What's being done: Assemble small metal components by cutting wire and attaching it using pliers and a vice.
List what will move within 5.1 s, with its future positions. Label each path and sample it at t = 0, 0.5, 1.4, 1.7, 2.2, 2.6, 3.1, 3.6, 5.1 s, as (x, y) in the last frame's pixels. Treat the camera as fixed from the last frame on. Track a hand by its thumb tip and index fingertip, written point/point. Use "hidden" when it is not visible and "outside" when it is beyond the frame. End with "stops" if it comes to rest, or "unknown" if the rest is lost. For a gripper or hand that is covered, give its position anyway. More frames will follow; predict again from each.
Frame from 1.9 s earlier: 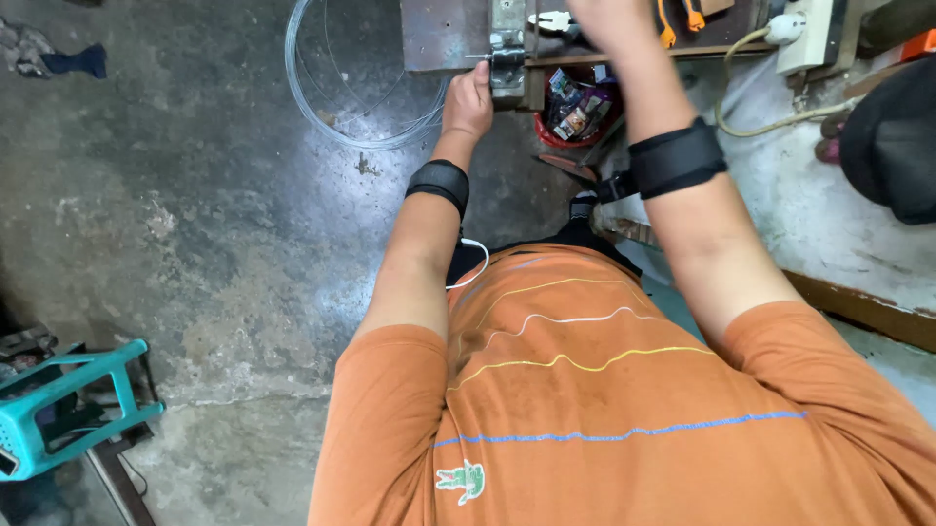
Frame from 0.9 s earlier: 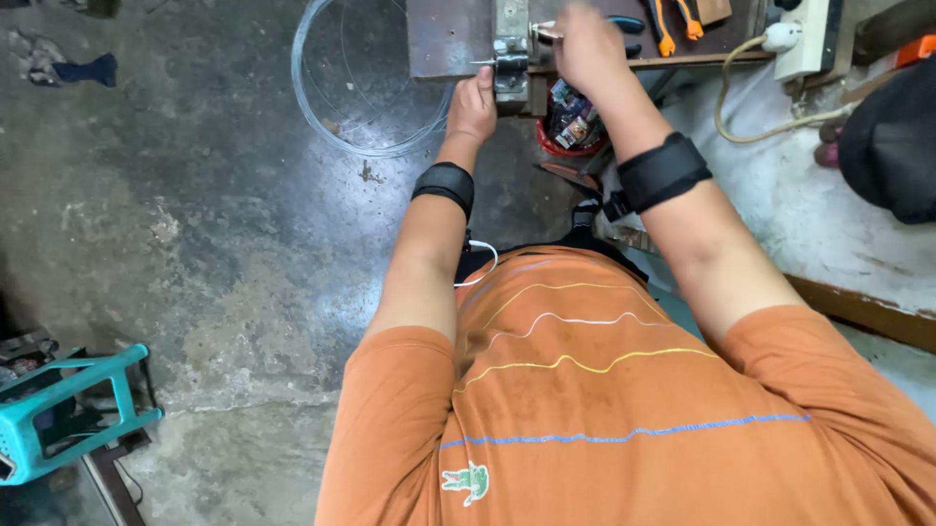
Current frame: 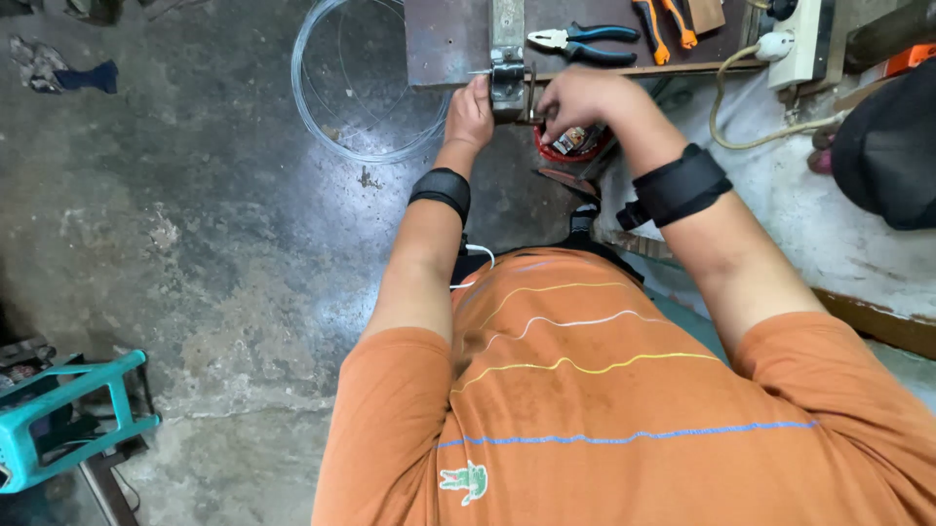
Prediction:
metal crank handle of winding jig: (532, 102) (532, 99) (530, 94) (541, 65) (534, 106) (537, 34) (543, 58) (528, 103) (540, 40)

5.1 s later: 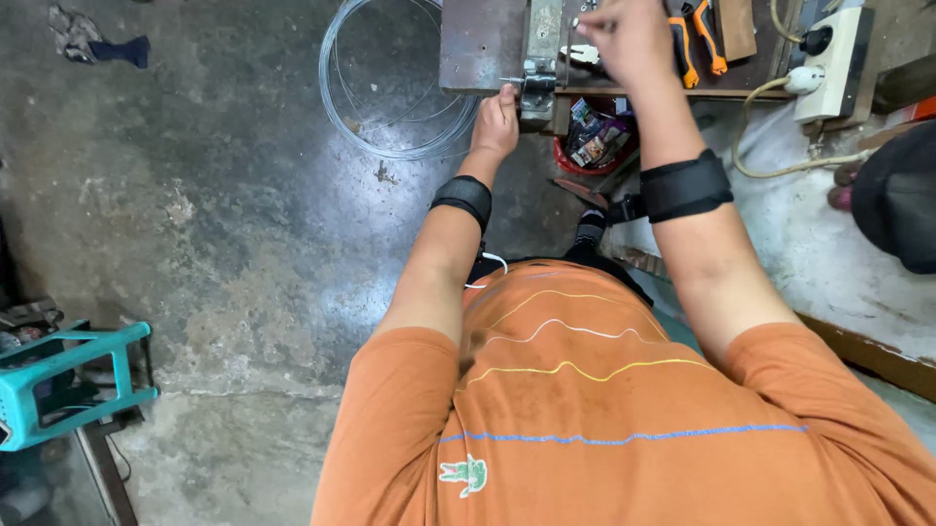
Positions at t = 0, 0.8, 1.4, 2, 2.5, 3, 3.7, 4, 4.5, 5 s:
metal crank handle of winding jig: (569, 51) (567, 44) (573, 65) (571, 65) (554, 111) (558, 86) (563, 47) (559, 113) (557, 81) (569, 52)
right hand: (580, 35)/(582, 20) (581, 40)/(581, 23) (597, 72)/(587, 60) (593, 71)/(584, 67) (570, 142)/(561, 125) unknown

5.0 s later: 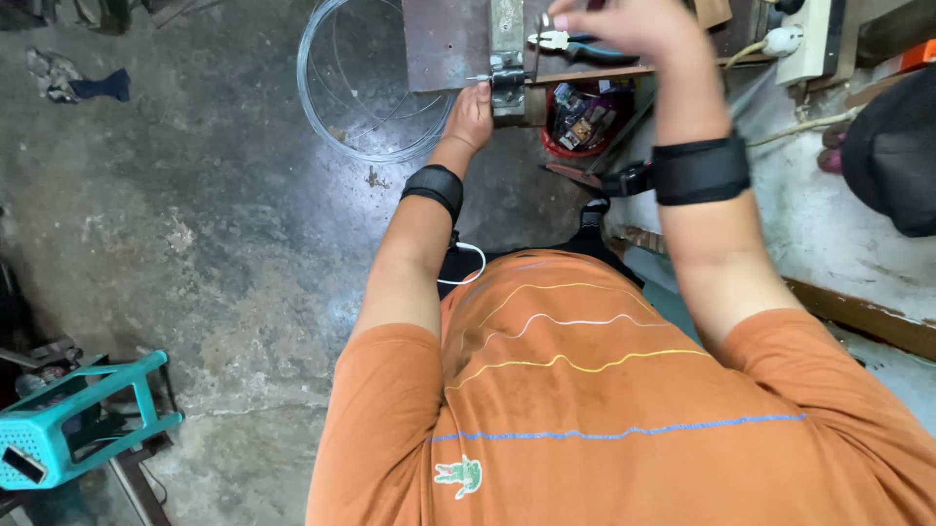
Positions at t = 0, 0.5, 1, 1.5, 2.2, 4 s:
metal crank handle of winding jig: (538, 47) (539, 98) (540, 74) (532, 89) (528, 89) (538, 51)
right hand: (557, 50)/(553, 41) (568, 126)/(556, 111) (544, 65)/(548, 57) (549, 102)/(553, 95) (546, 96)/(546, 98) (537, 44)/(542, 37)

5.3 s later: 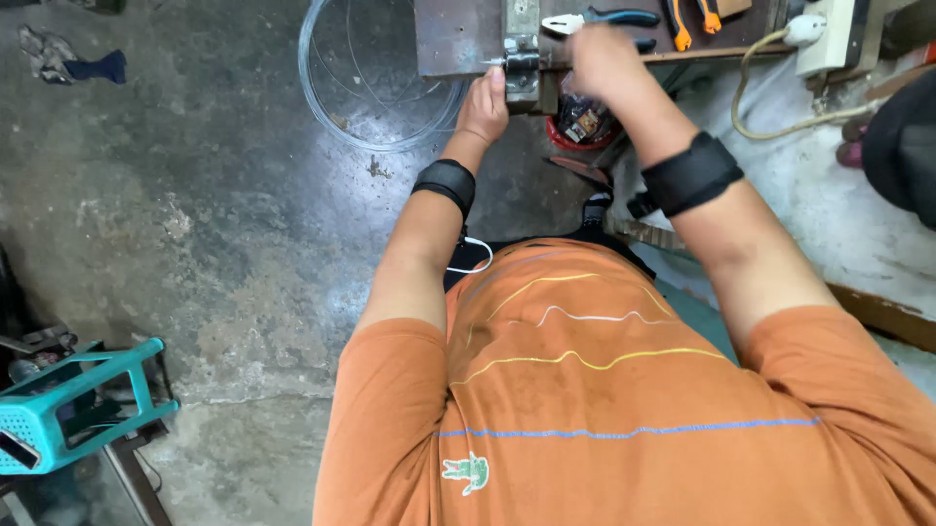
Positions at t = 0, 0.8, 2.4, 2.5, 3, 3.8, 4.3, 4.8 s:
metal crank handle of winding jig: (556, 58) hidden hidden (551, 44) (560, 67) (558, 61) (547, 111) (548, 47)

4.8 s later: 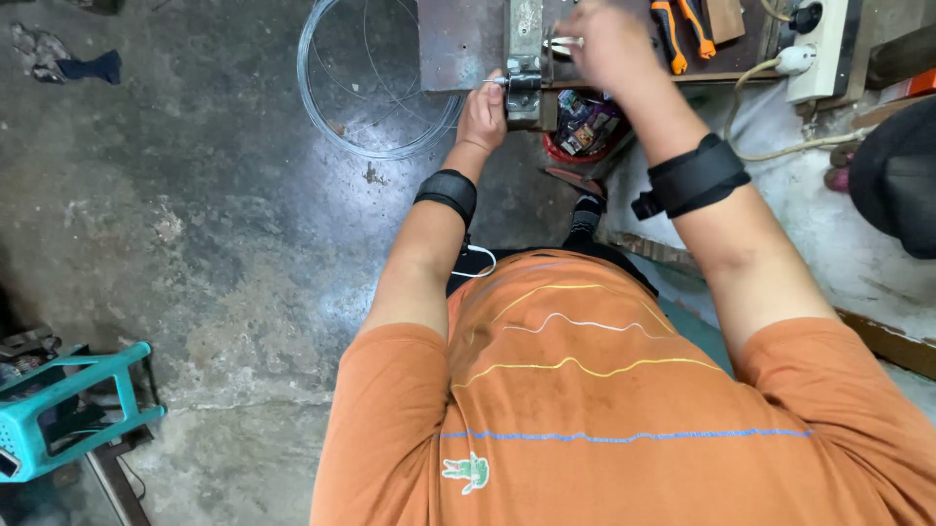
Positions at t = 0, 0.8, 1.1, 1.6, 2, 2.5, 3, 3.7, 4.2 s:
metal crank handle of winding jig: (551, 56) (548, 66) (546, 70) (564, 69) (562, 48) (561, 110) (575, 140) (620, 86) (544, 144)
long thin steel wire: (450, 127) (450, 124) (449, 127) (450, 123) (447, 143) (447, 126) (378, 81) (436, 58) (445, 56)
small coiled wire spring: hidden hidden hidden hidden hidden hidden hidden (532, 70) (549, 34)
left hand: (495, 83)/(501, 71) (494, 83)/(501, 71) (494, 84)/(503, 81) (489, 84)/(499, 79) (503, 75)/(509, 93) (509, 81)/(504, 106) (497, 112)/(473, 105) (554, 87)/(536, 57) (559, 50)/(547, 28)

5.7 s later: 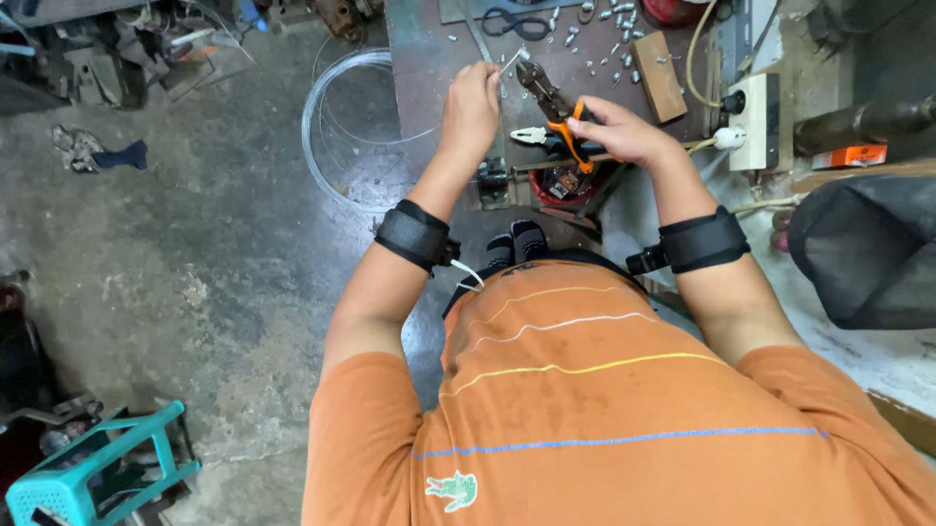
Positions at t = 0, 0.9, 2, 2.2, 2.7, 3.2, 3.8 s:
long thin steel wire: (415, 136) (409, 162) (415, 129) (400, 92) (376, 71) (430, 44) (438, 38)
orange-handled cutting pliers: (560, 114) (560, 119) (584, 100) (593, 100) (597, 100) (572, 107) (585, 93)
small coiled wire spring: (522, 54) (519, 70) (552, 76) (556, 77) (557, 73) hidden hidden
left hand: (495, 77)/(494, 74) (499, 90)/(496, 87) (517, 100)/(519, 93) (488, 98)/(487, 88) (460, 85)/(466, 70) (520, 94)/(514, 73) (505, 70)/(515, 54)
right hand: (568, 125)/(566, 126) (570, 124)/(568, 129) (568, 113)/(590, 107) (590, 115)/(605, 99) (597, 119)/(612, 102) (578, 116)/(584, 94) (589, 117)/(597, 64)

